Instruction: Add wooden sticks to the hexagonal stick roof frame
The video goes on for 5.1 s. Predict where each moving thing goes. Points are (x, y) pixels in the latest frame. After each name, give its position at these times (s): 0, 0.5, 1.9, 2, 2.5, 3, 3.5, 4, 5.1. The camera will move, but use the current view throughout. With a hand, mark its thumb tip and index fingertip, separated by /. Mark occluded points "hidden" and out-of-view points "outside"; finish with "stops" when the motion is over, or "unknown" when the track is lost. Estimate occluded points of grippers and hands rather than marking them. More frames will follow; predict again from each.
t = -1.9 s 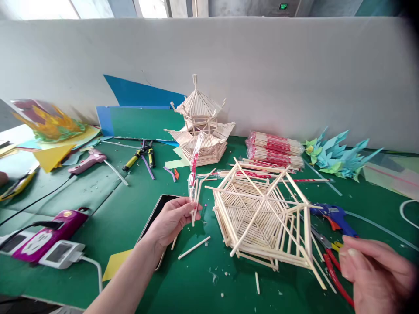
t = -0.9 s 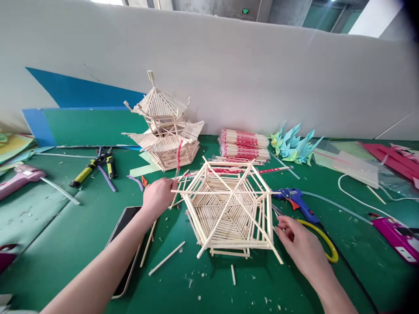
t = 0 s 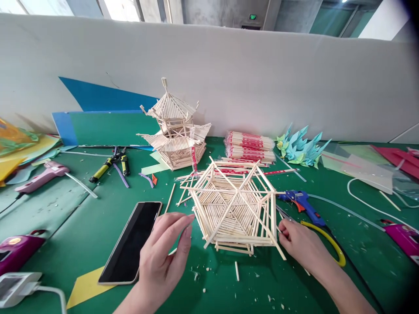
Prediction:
wooden stick: (296, 256) (318, 236) (242, 237) (242, 237) (241, 235) (244, 235) (244, 235) (244, 237) (277, 236)
left hand: (185, 231)/(196, 224) (206, 254)/(214, 249) (207, 239)/(216, 233) (207, 239)/(216, 233) (208, 239)/(215, 230) (228, 230)/(233, 240) (224, 234)/(229, 235) (214, 239)/(220, 234) (269, 237)/(265, 246)
right hand: (284, 235)/(281, 236) (321, 246)/(311, 230) (286, 248)/(270, 237) (287, 250)/(268, 237) (283, 245)/(268, 232) (283, 242)/(268, 231) (284, 243)/(274, 240) (287, 246)/(274, 241) (283, 240)/(276, 236)

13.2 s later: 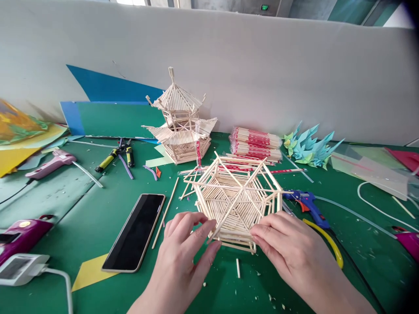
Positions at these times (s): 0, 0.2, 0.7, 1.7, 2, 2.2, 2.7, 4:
wooden stick: (232, 234) (234, 232) (243, 230) (251, 233) (247, 235) (248, 234) (248, 235) (278, 233)
left hand: (211, 239)/(219, 226) (214, 238)/(222, 229) (226, 231)/(236, 233) (225, 232)/(233, 228) (210, 238)/(217, 225) (217, 237)/(225, 228) (227, 229)/(230, 239) (273, 236)/(272, 245)
right hand: (258, 232)/(252, 239) (257, 231)/(249, 238) (261, 234)/(251, 233) (285, 241)/(281, 241) (284, 241)/(282, 241) (286, 242)/(284, 244) (286, 242)/(283, 244) (291, 243)/(282, 244)

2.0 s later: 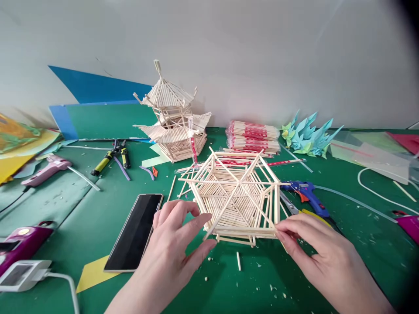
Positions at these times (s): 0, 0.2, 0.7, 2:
wooden stick: (244, 229) (244, 229) (244, 230) (275, 227)
left hand: (206, 235)/(212, 222) (213, 234)/(220, 224) (222, 226)/(226, 235) (269, 230)/(269, 238)

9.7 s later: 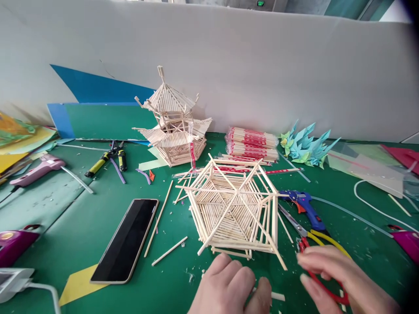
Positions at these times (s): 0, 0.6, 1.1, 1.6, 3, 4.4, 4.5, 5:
wooden stick: (274, 296) (252, 295) (227, 241) (227, 239) (249, 242) (269, 239) (271, 240) (270, 243)
left hand: (263, 279)/(264, 293) (234, 286)/(241, 295) (206, 249)/(211, 236) (207, 245)/(215, 237) (223, 238)/(230, 249) (257, 241)/(259, 253) (258, 240)/(259, 254) (258, 244)/(258, 256)

